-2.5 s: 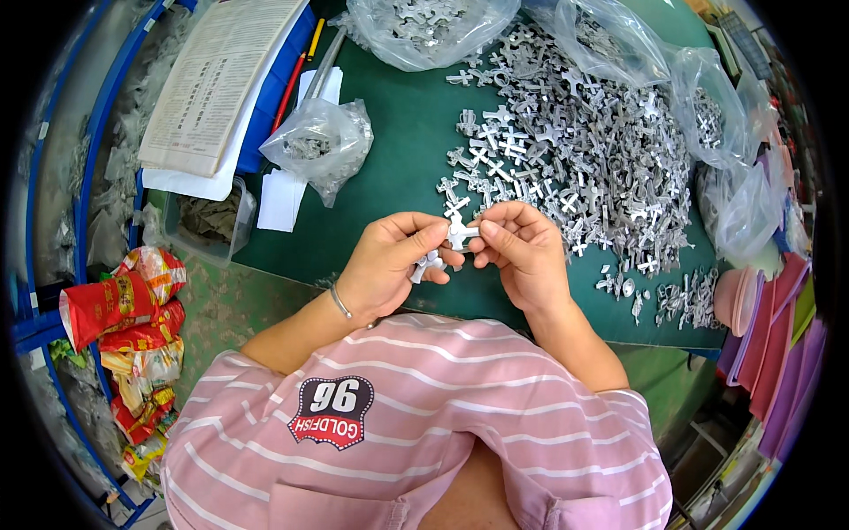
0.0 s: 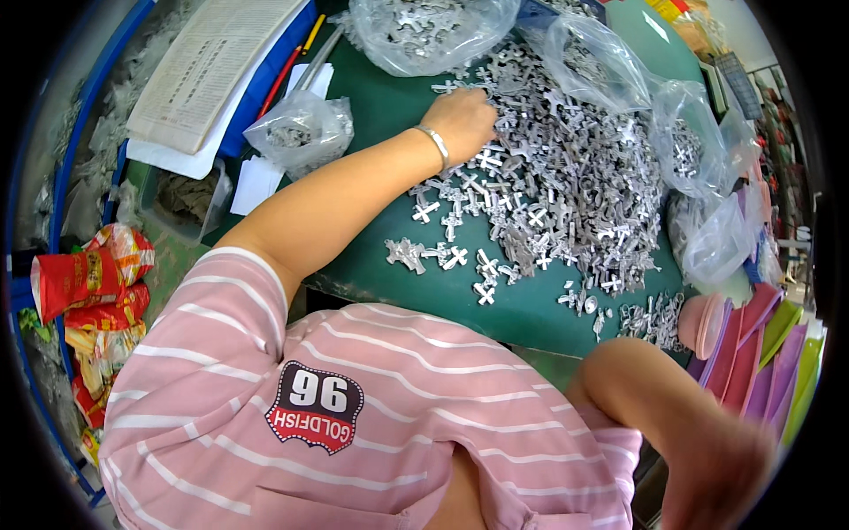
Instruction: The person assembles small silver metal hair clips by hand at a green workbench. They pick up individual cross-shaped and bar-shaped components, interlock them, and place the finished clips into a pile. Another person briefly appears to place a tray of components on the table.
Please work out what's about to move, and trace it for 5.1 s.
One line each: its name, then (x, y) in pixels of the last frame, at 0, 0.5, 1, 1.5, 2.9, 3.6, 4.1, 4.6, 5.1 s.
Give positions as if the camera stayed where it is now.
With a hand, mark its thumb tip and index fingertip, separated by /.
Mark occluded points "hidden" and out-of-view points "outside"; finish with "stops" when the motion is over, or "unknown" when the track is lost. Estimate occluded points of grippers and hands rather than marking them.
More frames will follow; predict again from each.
flared silver cross: hidden hidden (434, 202) (441, 214) (456, 231) (445, 231) (450, 237) (434, 215) (456, 256)
flared silver cross: hidden hidden (511, 183) (481, 207) (472, 229) hidden hidden hidden hidden
flared silver cross: hidden hidden hidden hidden hidden hidden (623, 146) (525, 241) (495, 246)
left hand: (490, 135)/(480, 125) (480, 144)/(480, 137) (422, 149)/(474, 177) (409, 148)/(489, 186) (423, 164)/(488, 195) (460, 196)/(464, 200) (468, 204)/(470, 207) (463, 219)/(465, 208) (474, 225)/(483, 231)

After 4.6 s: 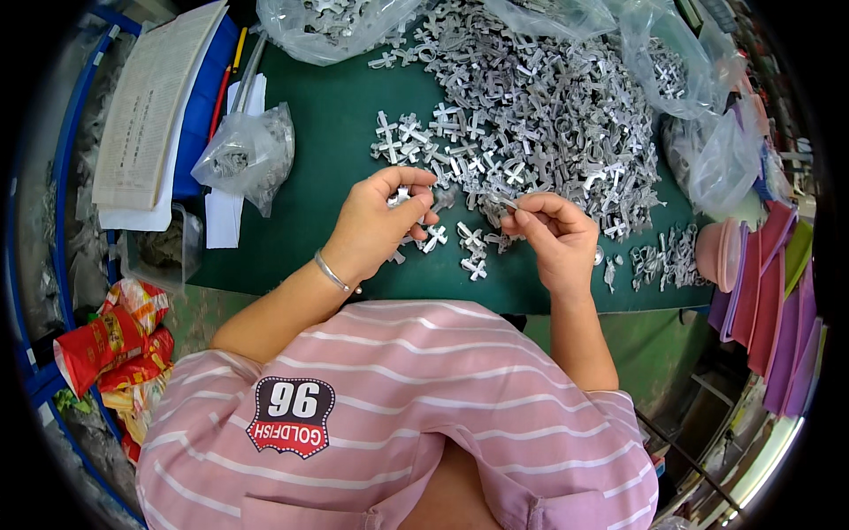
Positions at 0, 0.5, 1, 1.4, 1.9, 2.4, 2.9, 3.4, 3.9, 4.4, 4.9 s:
flared silver cross: (399, 199) (430, 237) (384, 93) hidden hidden hidden hidden hidden hidden hidden hidden
flared silver cross: (504, 203) (470, 218) hidden hidden hidden hidden hidden hidden hidden hidden hidden
silver metal cross: hidden hidden hidden hidden hidden (385, 196) (380, 242) hidden hidden hidden hidden
flared silver cross: hidden hidden hidden hidden hidden hidden (475, 230) (427, 260) (430, 254) (429, 239) (424, 202)
flared silver cross: hidden hidden hidden hidden hidden hidden hidden hidden (478, 232) (457, 233) hidden
left hand: (430, 195)/(432, 183) (441, 200)/(454, 203) (371, 66)/(391, 55) (413, 132)/(416, 123) (441, 206)/(442, 184) (369, 189)/(376, 167) (376, 249)/(377, 219) (421, 223)/(455, 238) (421, 214)/(459, 232) (419, 206)/(456, 211) (419, 176)/(450, 171)
right hand: (521, 215)/(520, 205) (490, 244)/(489, 237) (543, 233)/(538, 227) (518, 250)/(517, 243) (532, 206)/(537, 195) (511, 228)/(517, 220) (493, 229)/(487, 206) (483, 256)/(484, 245) (496, 240)/(495, 233) (469, 250)/(476, 235) (490, 238)/(493, 228)

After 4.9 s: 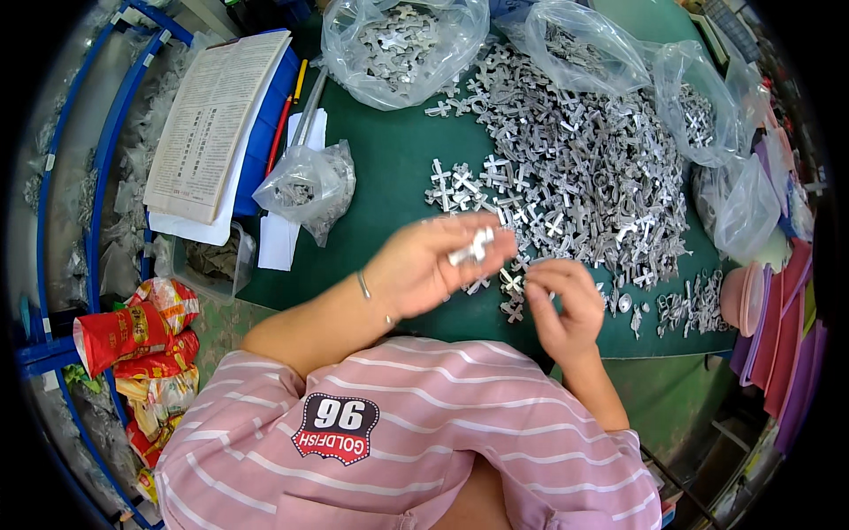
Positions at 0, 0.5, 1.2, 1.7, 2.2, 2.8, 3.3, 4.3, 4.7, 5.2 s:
slim silver cross: hidden hidden (496, 284) (495, 266) (503, 269) (487, 280) (488, 273) (471, 279) (484, 278) (474, 286)
left hand: (470, 224)/(497, 220) (451, 171)/(474, 167) (491, 257)/(512, 257) (466, 222)/(508, 231) (493, 262)/(514, 235) (473, 244)/(504, 252) (470, 240)/(503, 240) (469, 239)/(503, 234) (480, 247)/(506, 228) (477, 258)/(497, 264)
right hand: (529, 285)/(533, 276) (557, 266)/(572, 251) (546, 255)/(545, 237) (535, 261)/(548, 241) (512, 286)/(519, 277) (532, 282)/(537, 274) (503, 297)/(514, 282) (520, 289)/(530, 278) (491, 297)/(500, 286) (541, 271)/(546, 263)

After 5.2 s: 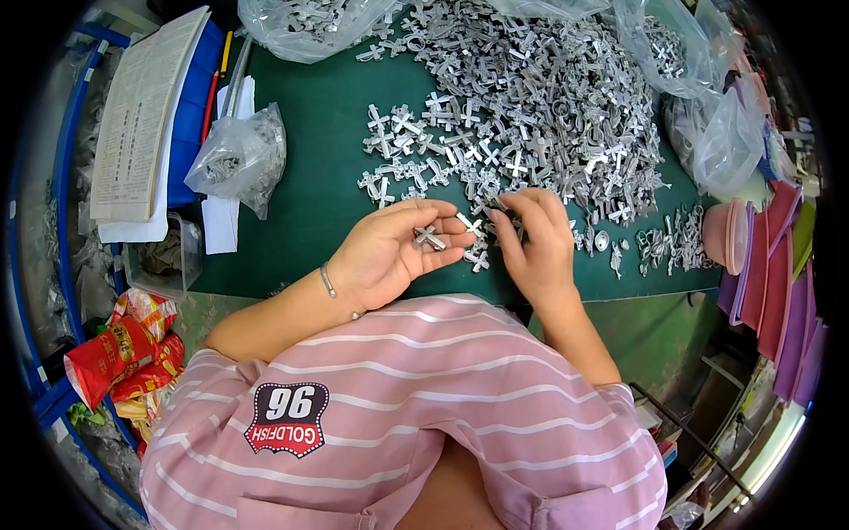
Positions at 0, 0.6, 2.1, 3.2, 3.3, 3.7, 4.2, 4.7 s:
slim silver cross: (428, 237) hidden (433, 245) (416, 223) (421, 230) (432, 255) (408, 238) (414, 251)
left hand: (428, 206)/(452, 211) (449, 224)/(454, 219) (437, 216)/(445, 224) (446, 220)/(453, 211) (453, 224)/(460, 219) (447, 224)/(457, 228) (408, 200)/(428, 213) (439, 229)/(443, 231)
right hand: (503, 213)/(507, 204) (479, 234)/(494, 219) (493, 218)/(498, 197) (485, 223)/(487, 214) (489, 228)/(487, 216) (492, 223)/(481, 205) (486, 233)/(492, 217) (481, 220)/(468, 214)

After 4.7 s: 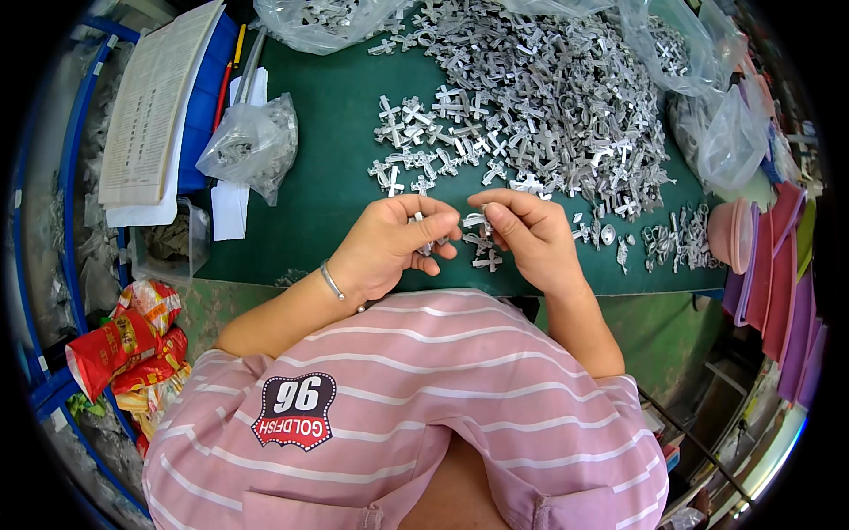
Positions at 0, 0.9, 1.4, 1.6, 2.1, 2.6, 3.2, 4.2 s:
slim silver cross: (423, 238) (435, 242) (425, 219) (426, 223) (423, 223) (427, 232) (428, 232) (422, 228)
silver metal cross: (478, 224) (460, 242) hidden hidden hidden hidden hidden hidden
bent silver cross: (487, 261) (487, 261) (486, 231) (482, 239) (481, 232) (479, 226) (476, 225) (472, 220)
left hand: (449, 216)/(452, 219) (445, 199)/(467, 227) (456, 218)/(456, 215) (461, 223)/(461, 220) (456, 220)/(459, 221) (460, 240)/(457, 237) (462, 241)/(457, 238) (456, 238)/(451, 234)
right hand: (490, 208)/(477, 203) (491, 217)/(483, 219) (499, 235)/(499, 227) (494, 229)/(484, 224) (495, 242)/(489, 215) (499, 228)/(491, 209) (491, 238)/(486, 210) (490, 234)/(490, 210)

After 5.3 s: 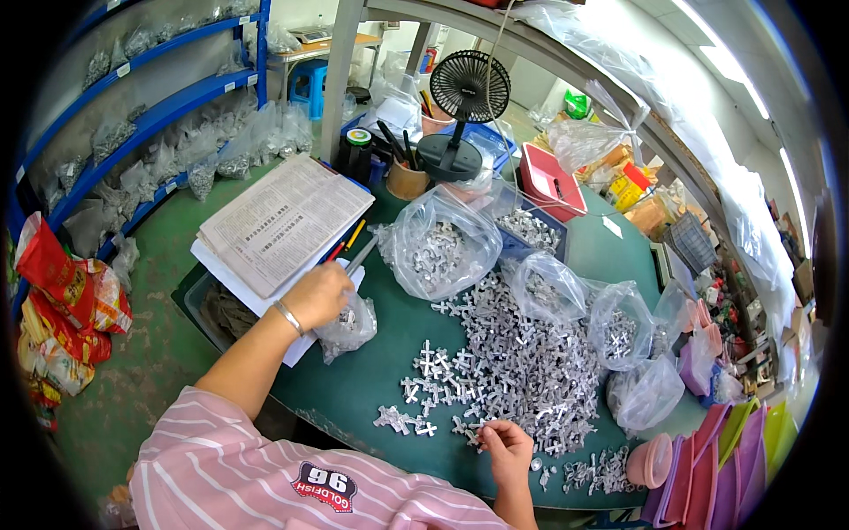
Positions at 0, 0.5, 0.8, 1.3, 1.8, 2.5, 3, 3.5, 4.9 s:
slim silver cross: hidden (323, 261) (386, 357) (420, 414) (408, 423) hidden hidden hidden hidden
left hand: (345, 298)/(349, 290) (343, 267)/(347, 259) (411, 370)/(412, 363) (438, 425)/(440, 420) (428, 434)/(430, 425) (340, 305)/(336, 299) (364, 304)/(365, 302) (466, 390)/(462, 387) (473, 443)/(474, 441)
right hand: (486, 429)/(485, 424) (492, 424)/(494, 422) (459, 436)/(473, 424) (465, 436)/(470, 432) (446, 440)/(444, 433) (466, 449)/(466, 444) (463, 453)/(469, 447) (462, 448)/(470, 443) (482, 459)/(491, 455)

